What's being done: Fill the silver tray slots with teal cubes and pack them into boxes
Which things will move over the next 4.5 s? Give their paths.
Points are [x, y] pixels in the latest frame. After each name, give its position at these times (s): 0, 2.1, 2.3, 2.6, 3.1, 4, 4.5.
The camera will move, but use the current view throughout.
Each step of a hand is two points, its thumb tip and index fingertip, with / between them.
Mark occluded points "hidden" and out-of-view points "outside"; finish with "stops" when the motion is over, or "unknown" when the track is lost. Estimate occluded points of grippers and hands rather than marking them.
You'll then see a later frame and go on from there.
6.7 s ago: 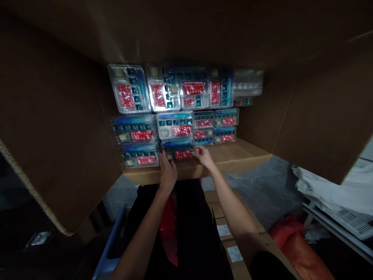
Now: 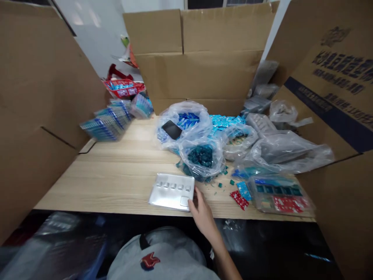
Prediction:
stack of filled blister packs: [100, 128] [100, 128] [103, 126] [105, 128] [133, 151] [127, 148] [124, 149]
right hand: [189, 200]/[192, 187] [112, 104]/[117, 104] unknown

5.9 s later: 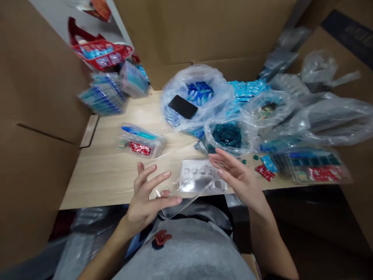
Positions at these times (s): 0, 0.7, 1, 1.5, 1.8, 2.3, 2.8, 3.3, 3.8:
clear slotted plastic tray: [189, 187] [208, 187] [194, 174] [200, 179] stops
handful of teal cubes: hidden hidden hidden hidden hidden [230, 141] [233, 128] [234, 136] [233, 137]
left hand: [166, 184]/[181, 200] [198, 196]/[202, 169] [174, 172]/[170, 166] [181, 180]/[180, 177] [201, 157]/[209, 147] [226, 150]/[237, 144] [237, 134]/[238, 131] [236, 133]/[245, 129] [232, 130]/[240, 127]
right hand: [217, 167]/[216, 148] [226, 198]/[226, 170] [217, 180]/[218, 161] [218, 177]/[213, 168] [221, 177]/[220, 162] [229, 165]/[235, 147] [255, 132]/[244, 132] [238, 127]/[236, 125] [235, 129]/[238, 126]

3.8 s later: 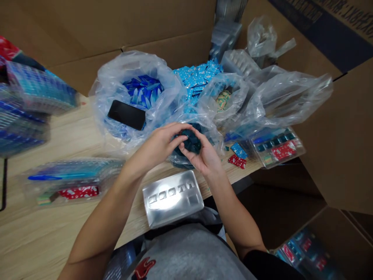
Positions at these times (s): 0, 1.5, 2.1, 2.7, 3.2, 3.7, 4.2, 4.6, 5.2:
handful of teal cubes: [191, 142] [171, 207] [178, 210] [178, 206] [179, 206] [183, 205] [203, 194] [201, 195] [198, 204]
left hand: [186, 136]/[195, 129] [149, 207]/[150, 202] [152, 199]/[153, 190] [159, 204]/[165, 198] [170, 204]/[172, 200] [172, 212]/[179, 200] [166, 199]/[173, 190] [166, 198]/[172, 190] [178, 196]/[186, 192]
right hand: [192, 130]/[192, 128] [176, 196]/[171, 192] [177, 195]/[171, 193] [179, 193]/[172, 190] [175, 193]/[170, 189] [178, 192]/[174, 193] [202, 183]/[197, 182] [199, 186]/[193, 183] [193, 193]/[183, 193]

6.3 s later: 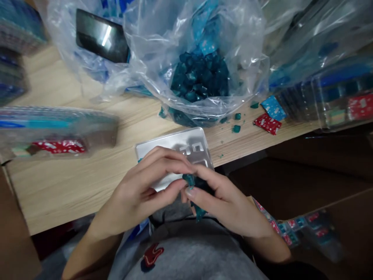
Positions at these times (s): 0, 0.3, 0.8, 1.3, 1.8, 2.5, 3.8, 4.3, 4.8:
handful of teal cubes: [199, 194] [198, 185] [196, 180] [200, 169] [183, 181] [207, 180] [206, 170] [227, 161] [231, 156]
teal cube: hidden hidden hidden hidden hidden hidden hidden [204, 153] [191, 147]
teal cube: [189, 180] [183, 179] [174, 159] [147, 123] [161, 120] stops
left hand: [181, 177]/[192, 174] [168, 175]/[178, 174] [158, 152]/[157, 159] [131, 124]/[138, 126] [172, 172]/[180, 156] [156, 159]/[159, 158] [184, 167]/[195, 166] [158, 167]/[168, 162] [154, 164]/[159, 160]
right hand: [184, 189]/[173, 180] [178, 174]/[179, 178] [192, 172]/[181, 156] [193, 153]/[185, 147] [175, 162]/[171, 159] [202, 158]/[196, 153] [197, 173]/[191, 146] [204, 159]/[202, 152] [199, 158]/[183, 152]

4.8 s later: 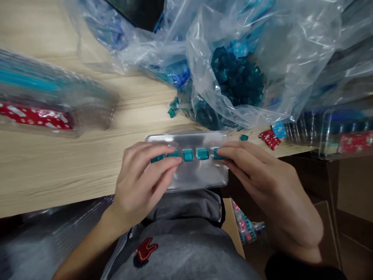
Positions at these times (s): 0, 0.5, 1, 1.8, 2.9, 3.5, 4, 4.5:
clear slotted plastic tray: [187, 161] [187, 161] [193, 159] [188, 171] [97, 165] stops
handful of teal cubes: [257, 171] [259, 167] [243, 174] [242, 190] [199, 198] [186, 186] [203, 179] hidden
teal cube: [157, 159] [157, 159] [157, 159] [150, 162] [75, 174] stops
teal cube: [173, 154] [173, 154] [173, 154] [169, 159] [88, 169] stops
teal cube: [188, 155] [188, 155] [188, 155] [188, 160] [100, 163] stops
teal cube: [202, 154] [202, 154] [202, 154] [205, 159] [110, 158] stops
teal cube: [218, 154] [219, 154] [219, 154] [221, 159] [120, 153] stops
teal cube: hidden hidden hidden hidden [176, 195] [162, 182] [159, 155] hidden
left hand: [169, 164]/[182, 163] [167, 161]/[177, 153] [190, 187]/[189, 186] [187, 199]/[191, 196] [167, 198]/[178, 192] [151, 184]/[157, 180] [154, 160]/[157, 157] [189, 185]/[197, 170]
right hand: [224, 167]/[208, 158] [239, 157]/[234, 153] [229, 169]/[225, 154] [217, 186]/[225, 158] [173, 209]/[173, 190] [160, 190]/[166, 186] [189, 177]/[181, 161] unknown

